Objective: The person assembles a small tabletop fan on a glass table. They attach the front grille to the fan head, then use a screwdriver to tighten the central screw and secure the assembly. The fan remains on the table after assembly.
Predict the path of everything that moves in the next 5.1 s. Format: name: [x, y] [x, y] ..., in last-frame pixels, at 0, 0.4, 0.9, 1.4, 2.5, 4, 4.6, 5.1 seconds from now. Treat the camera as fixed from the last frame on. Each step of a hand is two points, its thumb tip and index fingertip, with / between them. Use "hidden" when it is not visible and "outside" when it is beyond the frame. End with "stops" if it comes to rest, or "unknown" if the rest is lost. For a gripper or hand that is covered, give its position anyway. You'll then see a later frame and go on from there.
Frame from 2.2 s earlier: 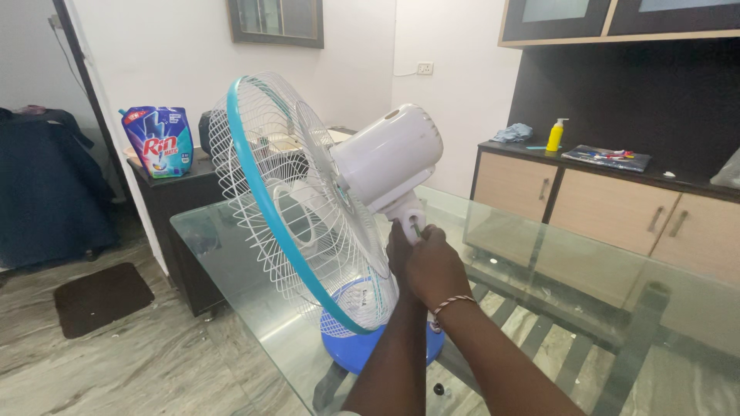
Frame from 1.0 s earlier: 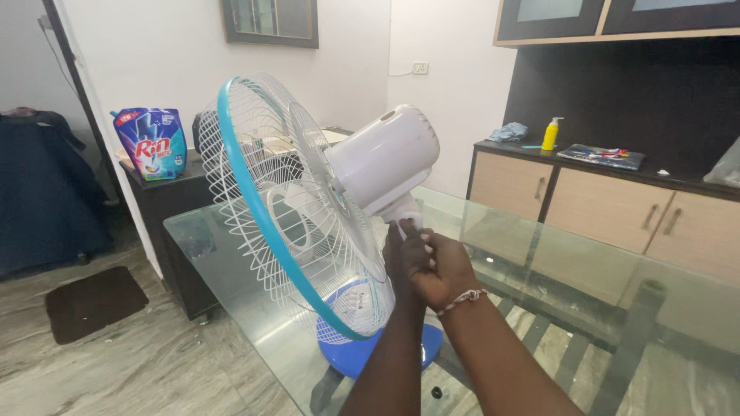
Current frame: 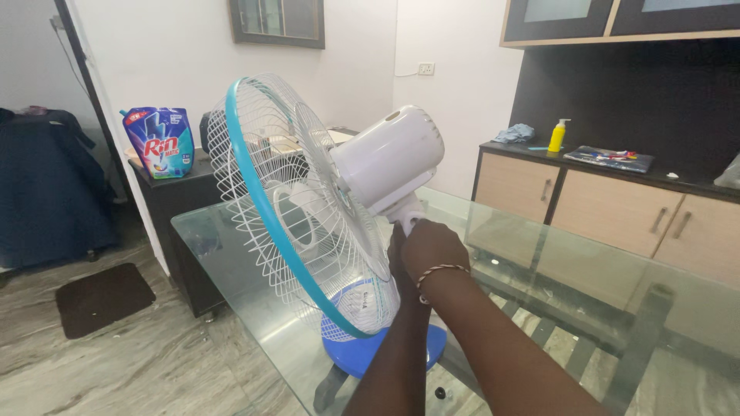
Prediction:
green-handled screwdriver: hidden hidden hidden [420, 230] [430, 266] [385, 128] [389, 130] [391, 131]
left hand: [396, 231]/[414, 227] [401, 235]/[402, 224] [421, 240]/[404, 223] [404, 231]/[418, 230] [390, 332]/[289, 277] [292, 232]/[311, 224] [252, 217]/[295, 197] [246, 209]/[287, 192]
right hand: [407, 229]/[418, 240] [401, 226]/[417, 241] [414, 233]/[411, 234] [424, 229]/[421, 241] [394, 280]/[425, 261] [381, 136]/[380, 125] stops

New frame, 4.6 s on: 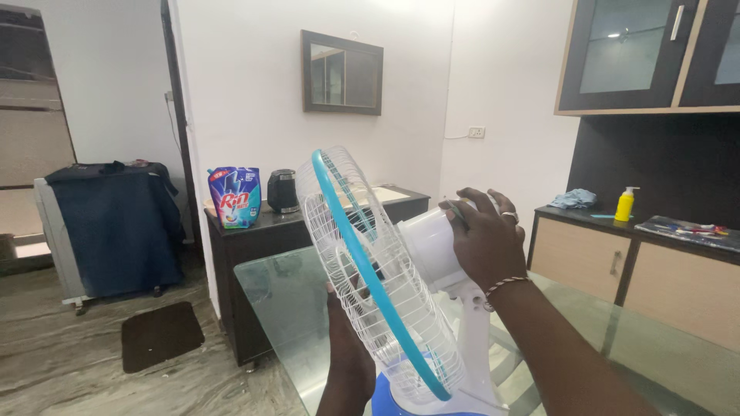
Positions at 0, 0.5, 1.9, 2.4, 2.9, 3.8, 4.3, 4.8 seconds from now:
left hand: [329, 289]/[365, 271] [324, 281]/[358, 265] [347, 293]/[356, 283] [340, 285]/[365, 271] [337, 271]/[379, 266] [340, 273]/[379, 258] [338, 272]/[376, 256] [332, 283]/[366, 279]

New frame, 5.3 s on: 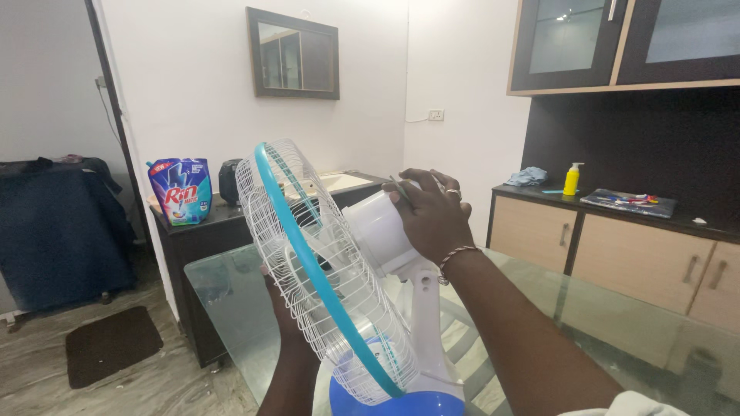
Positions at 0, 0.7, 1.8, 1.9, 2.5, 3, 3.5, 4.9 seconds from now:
white and blue table fan: [364, 273] [360, 273] [369, 272] [368, 271] [366, 275] [365, 273] [362, 289] [370, 366]
green-handled screwdriver: [402, 192] [401, 193] [402, 193] [402, 192] [400, 194] [393, 195] hidden outside
left hand: [262, 267]/[300, 253] [270, 257]/[305, 253] [292, 270]/[299, 263] [285, 275]/[298, 263] [295, 294]/[301, 293] [225, 272]/[265, 265] [199, 250]/[221, 228] outside
right hand: [394, 198]/[390, 189] [395, 200]/[391, 191] [393, 197]/[392, 189] [393, 198]/[392, 189] [390, 199]/[386, 189] [387, 200]/[384, 188] [386, 221]/[382, 196] outside

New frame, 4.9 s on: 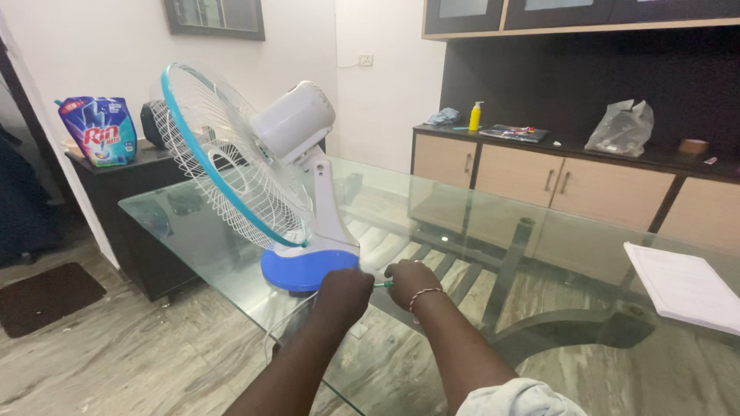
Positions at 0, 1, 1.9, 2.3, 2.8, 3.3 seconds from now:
green-handled screwdriver: [383, 284] [382, 304] stops
left hand: [367, 287]/[365, 290] [363, 310]/[362, 307] [364, 237]/[356, 218] [282, 139]/[316, 144] [305, 213]/[305, 177] [296, 149]/[296, 163]
right hand: [393, 285]/[388, 276] [396, 304]/[387, 300] [359, 248]/[361, 223] [388, 151]/[355, 166] [332, 224]/[336, 170] [351, 148]/[334, 166]

